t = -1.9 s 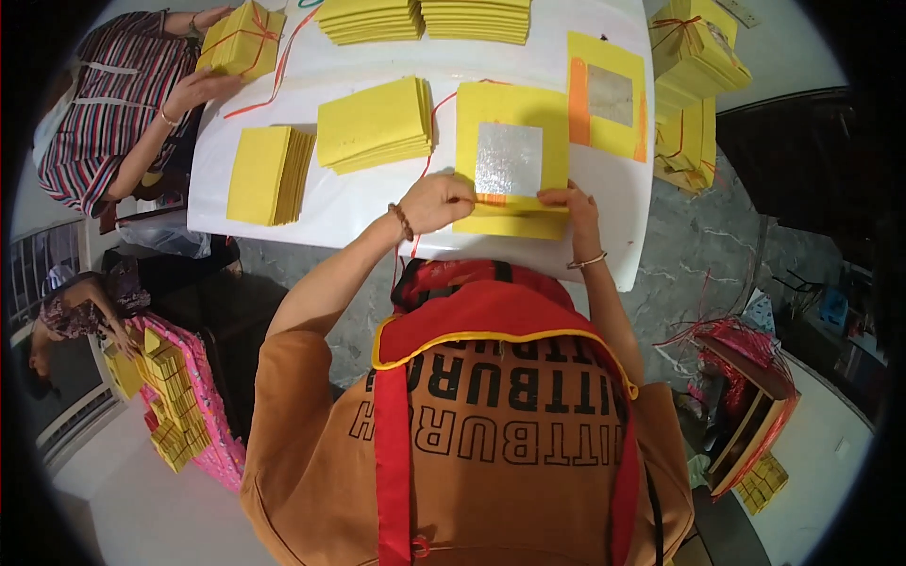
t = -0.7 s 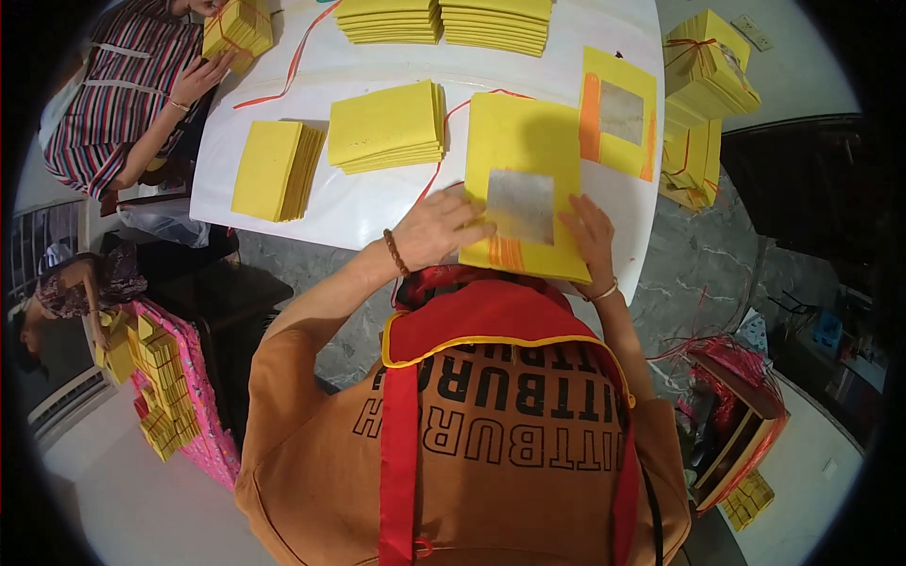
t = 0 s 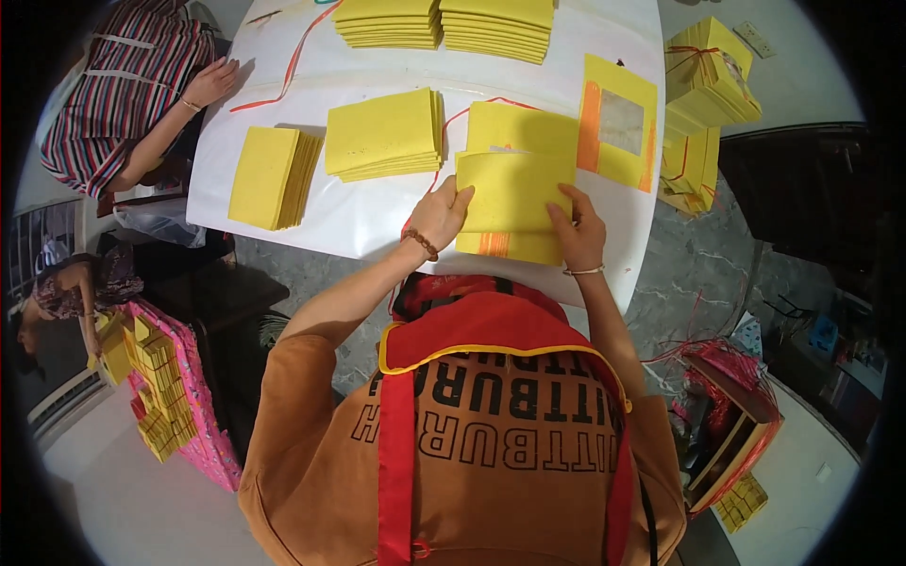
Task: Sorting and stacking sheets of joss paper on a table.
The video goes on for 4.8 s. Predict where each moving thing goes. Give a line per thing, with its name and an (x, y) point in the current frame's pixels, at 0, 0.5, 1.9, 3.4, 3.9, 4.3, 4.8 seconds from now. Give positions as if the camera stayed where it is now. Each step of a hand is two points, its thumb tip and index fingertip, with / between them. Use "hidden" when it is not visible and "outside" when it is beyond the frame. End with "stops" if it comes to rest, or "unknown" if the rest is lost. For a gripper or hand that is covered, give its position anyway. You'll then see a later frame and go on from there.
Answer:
yellow joss paper sheets with silver foil: (514, 192) (512, 193) (513, 152) (378, 126) stops
left hand: (471, 190)/(459, 198) (470, 200)/(461, 179) (496, 177)/(518, 147) (449, 216)/(464, 179) (479, 224)/(478, 189) (486, 257)/(498, 232) (488, 222)/(484, 223)
right hand: (552, 207)/(562, 188) (548, 207)/(557, 193) (612, 211)/(610, 197) (584, 214)/(588, 198) (568, 219)/(580, 193) (549, 244)/(548, 222) (593, 211)/(560, 211)

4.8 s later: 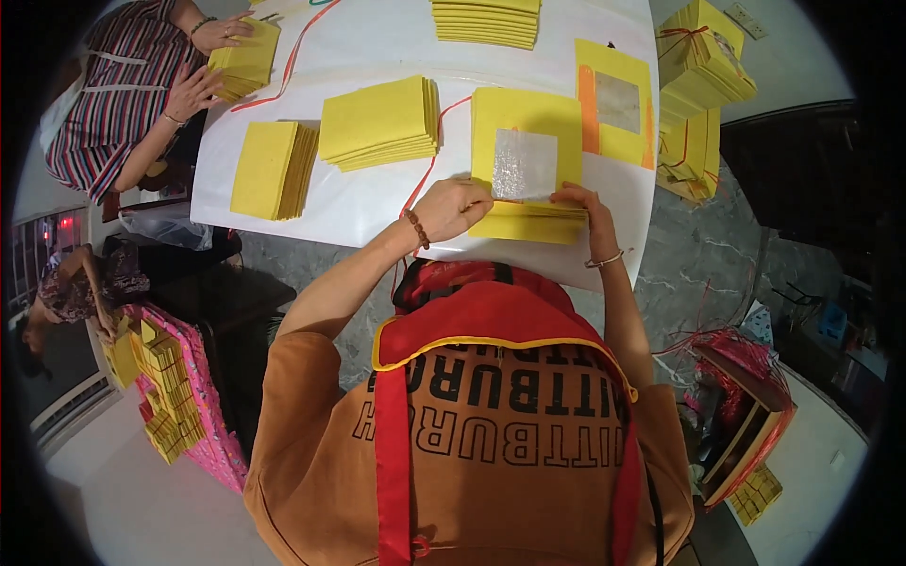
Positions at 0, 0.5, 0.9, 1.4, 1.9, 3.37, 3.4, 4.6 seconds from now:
yellow joss paper sheets with silver foil: (527, 156) (527, 156) (529, 152) (522, 190) (521, 181) (521, 181) (523, 180) (381, 116)
left hand: (486, 207)/(482, 209) (484, 203)/(480, 207) (470, 192)/(499, 174) (469, 226)/(485, 211) (476, 196)/(457, 148) (516, 220)/(536, 190) (520, 217)/(539, 189) (376, 158)/(387, 114)
right hand: (592, 193)/(559, 195) (579, 203)/(563, 192) (569, 206)/(569, 184) (552, 247)/(549, 225) (553, 210)/(567, 178) (544, 213)/(551, 183) (550, 212)/(555, 183) (581, 189)/(580, 177)

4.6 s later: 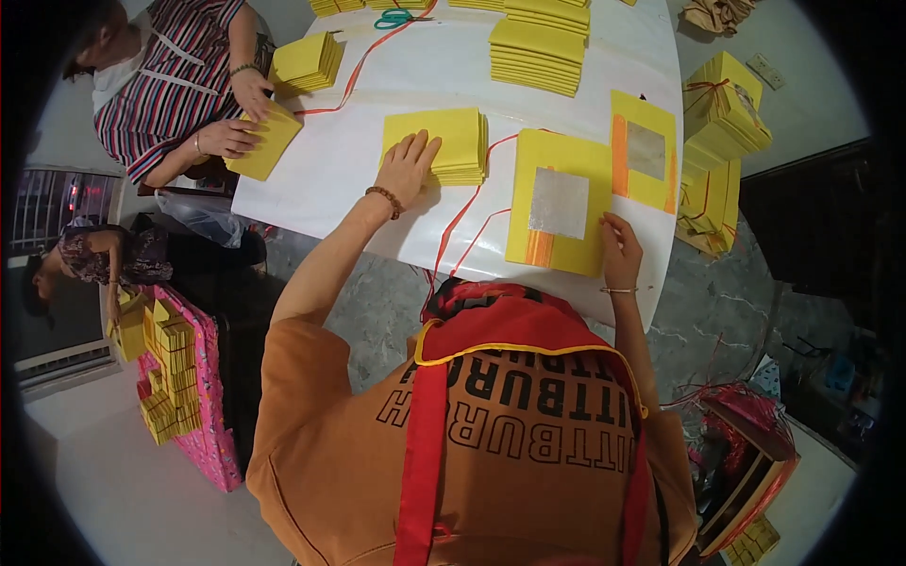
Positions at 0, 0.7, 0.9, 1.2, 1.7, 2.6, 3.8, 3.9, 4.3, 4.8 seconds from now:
yellow joss paper sheets with silver foil: (559, 201) (561, 199) (563, 198) (564, 196) (564, 191) (563, 189) (552, 218) stops
left hand: (420, 179)/(436, 139) (519, 224)/(514, 193) (509, 221)/(516, 194) (518, 255)/(531, 231) (525, 233)/(521, 233) (520, 244)/(528, 226) (511, 213)/(506, 217) (509, 212)/(505, 216) (545, 230)/(541, 195) (548, 237)/(557, 207)
right hand: (607, 225)/(607, 214) (594, 233)/(606, 215) (608, 228)/(620, 210) (579, 241)/(581, 230) (603, 221)/(585, 224) (586, 245)/(587, 230) (583, 231)/(594, 213) (585, 228)/(595, 211) (584, 228)/(595, 213) (545, 228)/(560, 196)

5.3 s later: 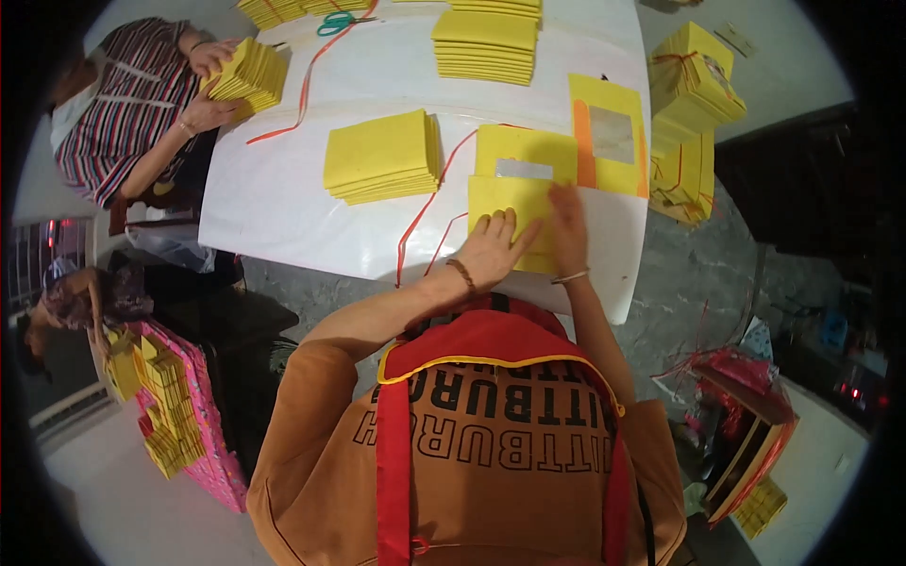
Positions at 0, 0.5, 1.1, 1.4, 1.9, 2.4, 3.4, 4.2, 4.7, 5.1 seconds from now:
yellow joss paper sheets with silver foil: (518, 214) (379, 129) (378, 154) (388, 150) (371, 153) stops
yellow joss paper sheets with silver foil: hidden (518, 196) (518, 196) (518, 196) (518, 196) (519, 197) (520, 191) (522, 188) (517, 230) (518, 211)
left hand: (509, 248)/(533, 216) (380, 161)/(382, 129) (369, 176)/(385, 148) (383, 187)/(390, 149) (462, 209)/(455, 171) (479, 245)/(471, 206) (482, 239)/(482, 235) (478, 245)/(484, 226) (470, 263)/(491, 254) (476, 225)/(475, 223)
right hand: (551, 210)/(561, 183) (600, 202)/(599, 190) (558, 196)/(557, 185) (610, 181)/(582, 158) (695, 212)/(679, 176) (559, 233)/(575, 207) (575, 228)/(550, 217) (553, 236)/(554, 216) (561, 262)/(561, 238) (549, 228)/(568, 199)

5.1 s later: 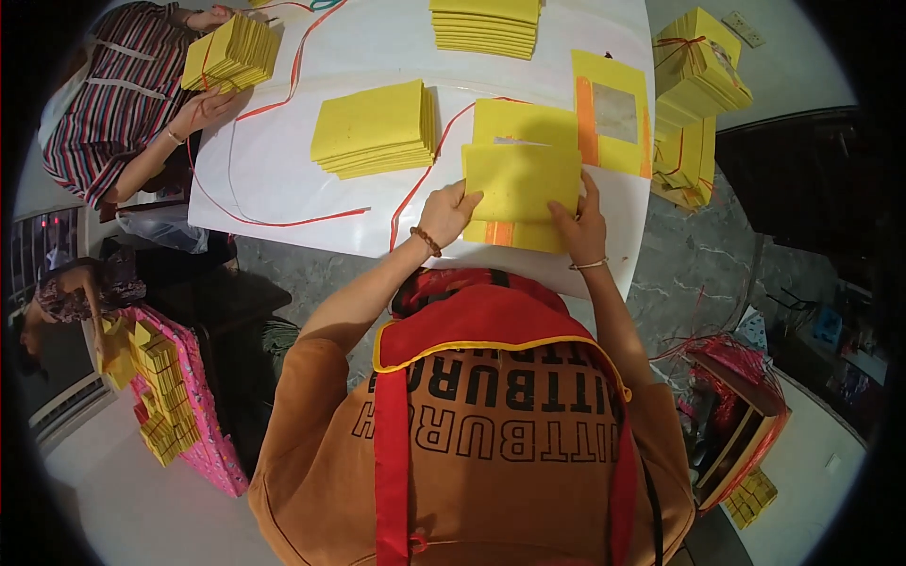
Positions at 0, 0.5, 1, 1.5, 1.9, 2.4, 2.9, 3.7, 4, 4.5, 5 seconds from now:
yellow joss paper sheets with silver foil: (521, 184) (518, 182) (518, 182) (517, 178) (518, 176) (527, 149) (375, 114) hidden hidden hidden hidden
stack of folded yellow joss paper: (374, 132) (374, 132) (374, 132) (374, 132) (374, 132) (374, 132) (374, 132) (378, 127) (384, 124) (376, 125) (394, 96)
left hand: (477, 198)/(475, 196) (476, 193)/(460, 165) (527, 212)/(533, 176) (507, 209)/(519, 171) (500, 222)/(517, 183) (492, 173)/(512, 140) (371, 137)/(379, 108) (362, 122)/(375, 132) (370, 131)/(373, 126) (365, 159)/(322, 106) (288, 114)/(317, 74)
right hand: (553, 203)/(573, 175) (552, 197)/(571, 169) (549, 195)/(563, 175) (509, 208)/(521, 174) (511, 211)/(522, 171) (617, 168)/(615, 152) (427, 103)/(442, 90) (423, 115)/(435, 109) (431, 126)/(446, 109) (424, 157)/(430, 102) (449, 120)/(432, 115)

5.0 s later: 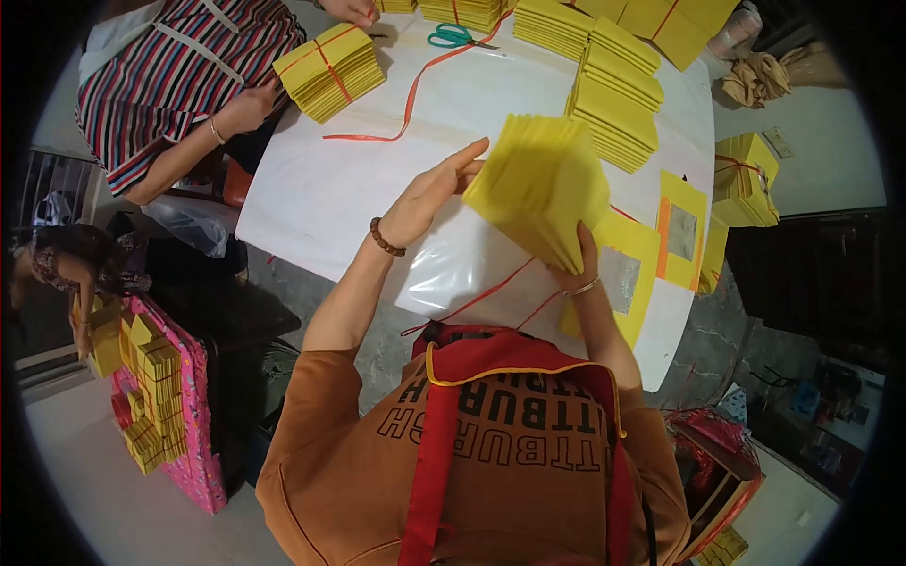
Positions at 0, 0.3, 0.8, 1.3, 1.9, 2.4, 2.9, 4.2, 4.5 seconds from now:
stack of folded yellow joss paper: (538, 191) (558, 210) (544, 219) (537, 217) (531, 216) (535, 196) (546, 204) (538, 217) (553, 214)
left hand: (465, 188)/(479, 143) (509, 197)/(517, 162) (506, 201)/(505, 171) (515, 197)/(501, 170) (517, 199)/(488, 173) (502, 191)/(485, 168) (516, 227)/(526, 148) (517, 42)/(517, 50) (498, 37)/(489, 40)
right hand: (571, 224)/(549, 210) (576, 234)/(546, 219) (572, 236)/(533, 223) (563, 231)/(529, 221) (555, 234)/(524, 223) (561, 224)/(540, 211) (552, 219)/(538, 193) (570, 237)/(569, 221) (577, 241)/(577, 225)

